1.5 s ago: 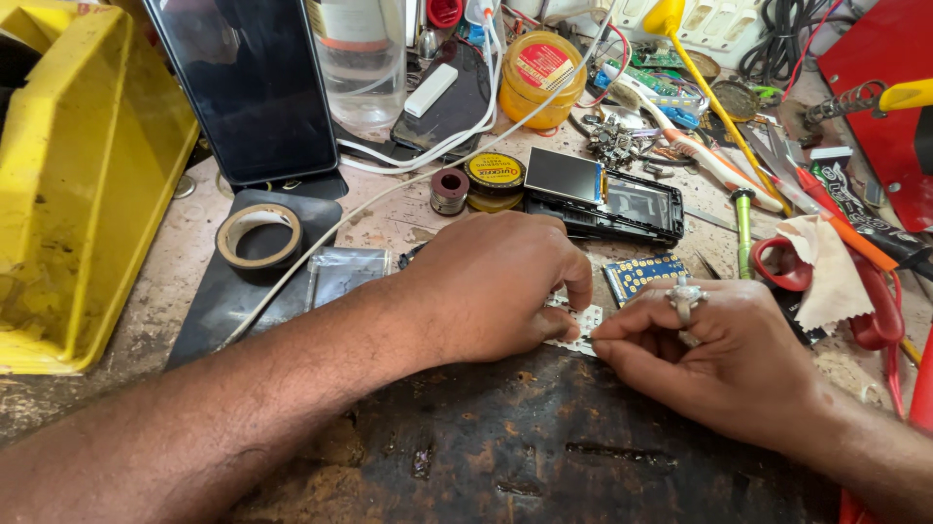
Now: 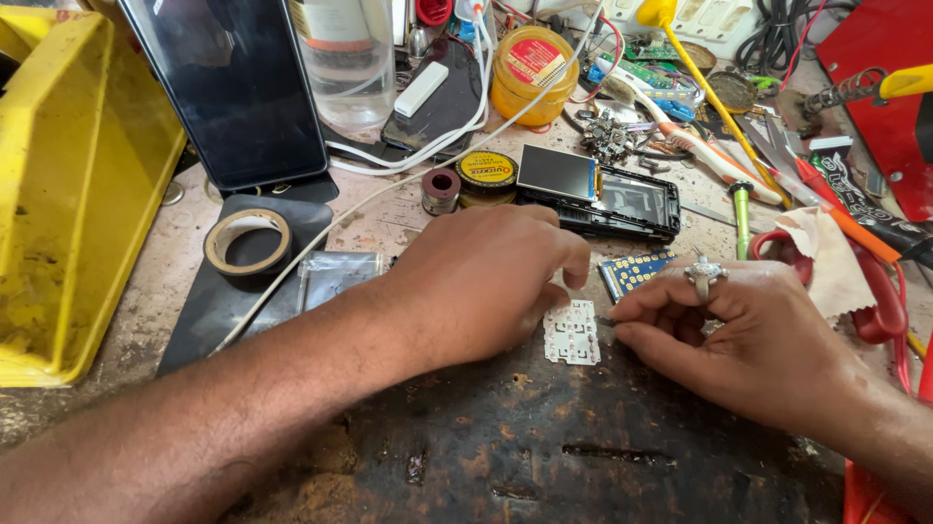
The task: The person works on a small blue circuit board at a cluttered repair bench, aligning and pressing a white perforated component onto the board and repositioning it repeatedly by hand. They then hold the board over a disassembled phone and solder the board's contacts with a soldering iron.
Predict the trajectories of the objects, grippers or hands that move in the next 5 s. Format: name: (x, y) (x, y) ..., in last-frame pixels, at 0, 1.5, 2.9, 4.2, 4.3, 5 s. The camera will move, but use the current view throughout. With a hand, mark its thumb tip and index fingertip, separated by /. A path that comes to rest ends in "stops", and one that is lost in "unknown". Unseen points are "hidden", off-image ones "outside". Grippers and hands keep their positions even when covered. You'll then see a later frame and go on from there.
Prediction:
half razor blade: (605, 322) (601, 344) (607, 353) hidden hidden hidden
left hand: (560, 305)/(565, 286) (552, 324)/(584, 309) (554, 323)/(588, 308) (552, 325)/(579, 308) stops
right hand: (627, 340)/(626, 319) (624, 358)/(620, 350) (632, 366)/(607, 335) (633, 371)/(630, 361) (632, 364)/(627, 355) (631, 362)/(630, 353)

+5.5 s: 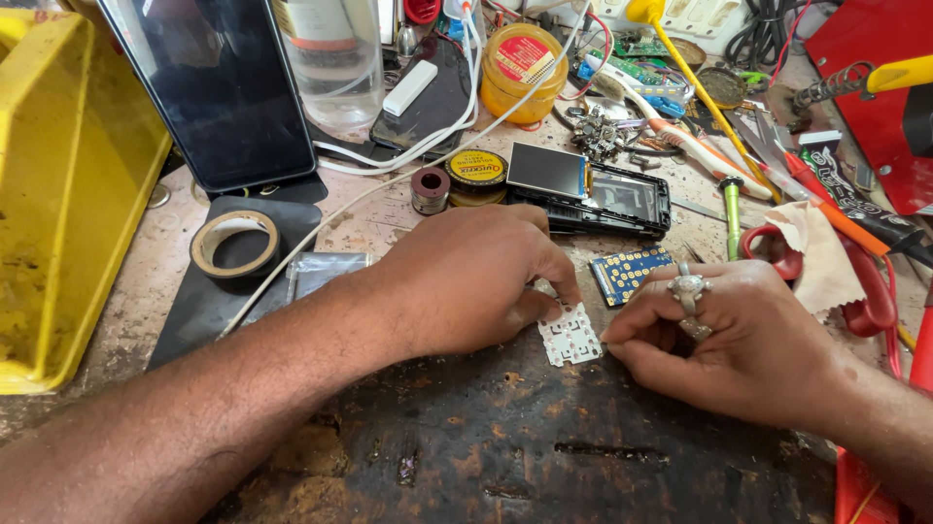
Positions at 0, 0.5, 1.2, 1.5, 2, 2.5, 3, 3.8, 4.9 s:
right hand: (630, 355)/(624, 347) (629, 350)/(619, 328) (613, 365)/(609, 356) (608, 362)/(604, 351) (611, 362)/(609, 354) (616, 365)/(608, 357) (608, 354)/(603, 343) (607, 357)/(603, 346) (603, 339)/(593, 322)

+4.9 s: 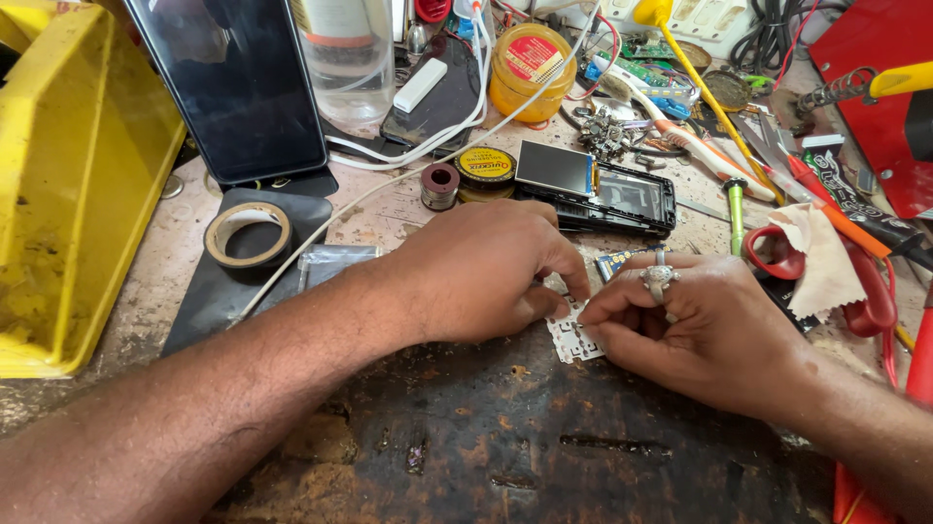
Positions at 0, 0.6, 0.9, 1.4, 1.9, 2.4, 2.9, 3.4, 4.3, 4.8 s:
right hand: (606, 337)/(595, 320) (585, 343)/(581, 334) (588, 345)/(583, 337) (590, 348)/(584, 336) (593, 351)/(593, 345) (599, 359)/(590, 352) (600, 373)/(588, 359) (598, 367)/(589, 354) (596, 363)/(590, 350) (611, 385)/(603, 376)

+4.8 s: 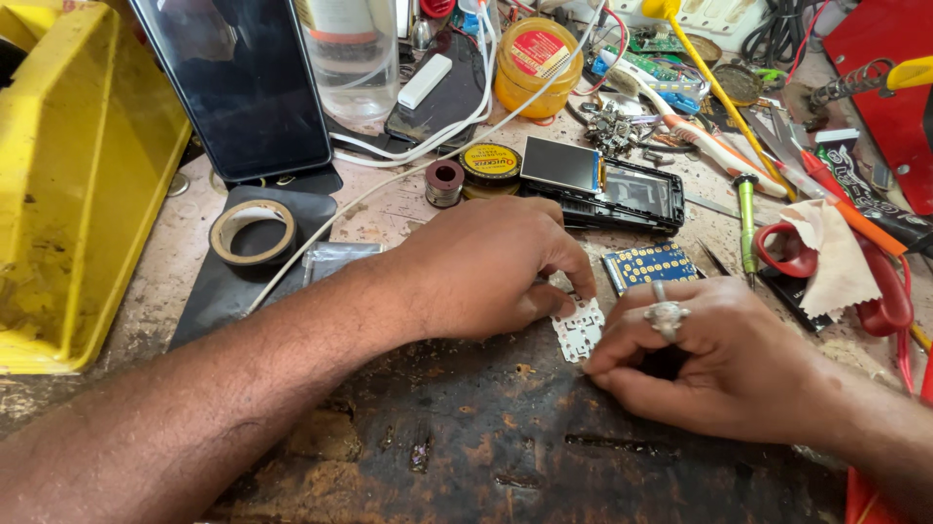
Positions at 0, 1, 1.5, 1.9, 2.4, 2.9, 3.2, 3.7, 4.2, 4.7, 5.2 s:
left hand: (561, 318)/(584, 302) (583, 292)/(543, 273) (565, 343)/(553, 307) (564, 325)/(577, 284) (558, 334)/(572, 294) (560, 334)/(578, 293) (559, 331)/(571, 296) stops
right hand: (618, 384)/(609, 374) (649, 310)/(635, 294) (645, 318)/(637, 304) (637, 335)/(632, 323) (627, 336)/(627, 324) (625, 342)/(623, 332) (625, 342)/(620, 334) (607, 350)/(604, 333) (605, 324)/(605, 310) (608, 327)/(608, 316) (609, 313)/(616, 301)

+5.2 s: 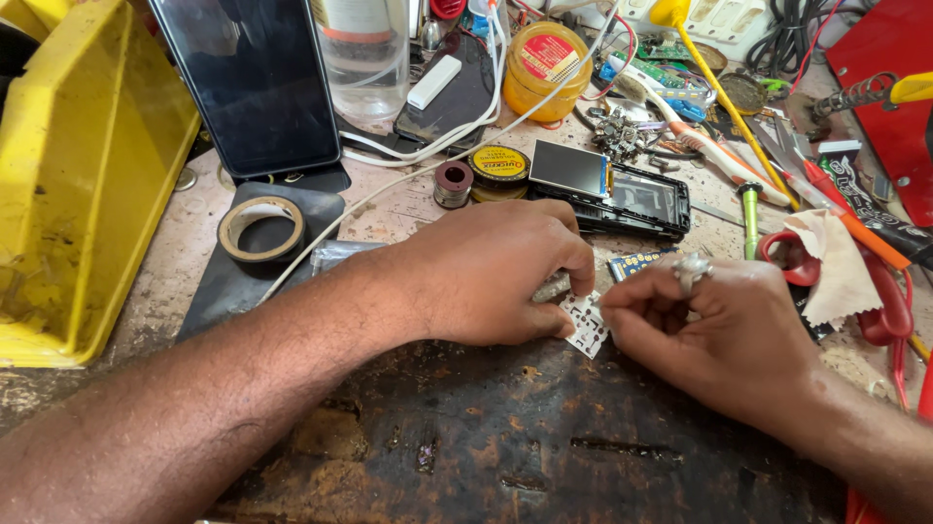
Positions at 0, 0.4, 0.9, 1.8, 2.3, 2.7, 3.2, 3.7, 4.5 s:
white perforated keypad dome sheet: (586, 323) (586, 324) (589, 323) (580, 328) (573, 301) (587, 304) (714, 199) (670, 241) (648, 273)
small blue circuit board: (641, 268) (641, 268) (641, 268) (641, 268) (641, 268) (641, 268) (641, 268) (654, 272) (686, 235)
left hand: (559, 329)/(569, 299) (561, 331)/(573, 297) (562, 334)/(574, 299) (552, 338)/(570, 301) (556, 311)/(574, 252) (565, 309)/(570, 226) (608, 311)/(592, 228) (613, 312)/(585, 253) (625, 275)/(682, 192)
right hand: (611, 317)/(617, 305) (608, 326)/(618, 318) (617, 307)/(626, 296) (641, 357)/(634, 343) (613, 329)/(587, 265) (597, 352)/(595, 268) (729, 207)/(729, 185) (694, 243)/(679, 210) (671, 267)/(662, 256)

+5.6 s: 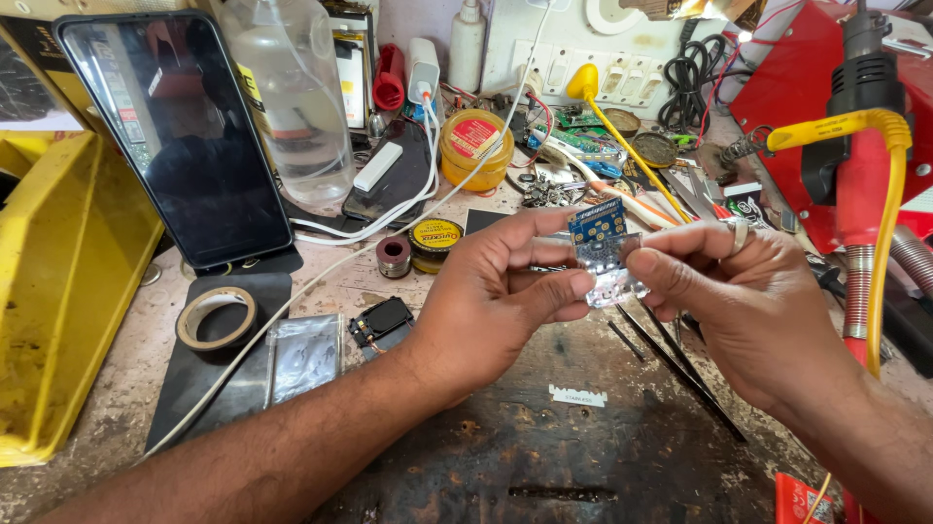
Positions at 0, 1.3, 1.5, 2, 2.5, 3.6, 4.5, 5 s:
small blue circuit board: (605, 245) (610, 255) (612, 255) (614, 257) (614, 257) (614, 259) (605, 265) (605, 265)
left hand: (581, 282)/(590, 223) (579, 284)/(585, 238) (582, 286)/(590, 241) (584, 283)/(606, 252) (581, 281)/(596, 242) (583, 282)/(612, 251) (588, 289)/(601, 282) (590, 296)/(604, 277)
right hand: (651, 266)/(643, 252) (648, 273)/(647, 262) (650, 272)/(648, 263) (653, 271)/(649, 262) (649, 277)/(645, 265) (644, 276)/(640, 274) (637, 281)/(631, 278) (639, 283)/(635, 269)

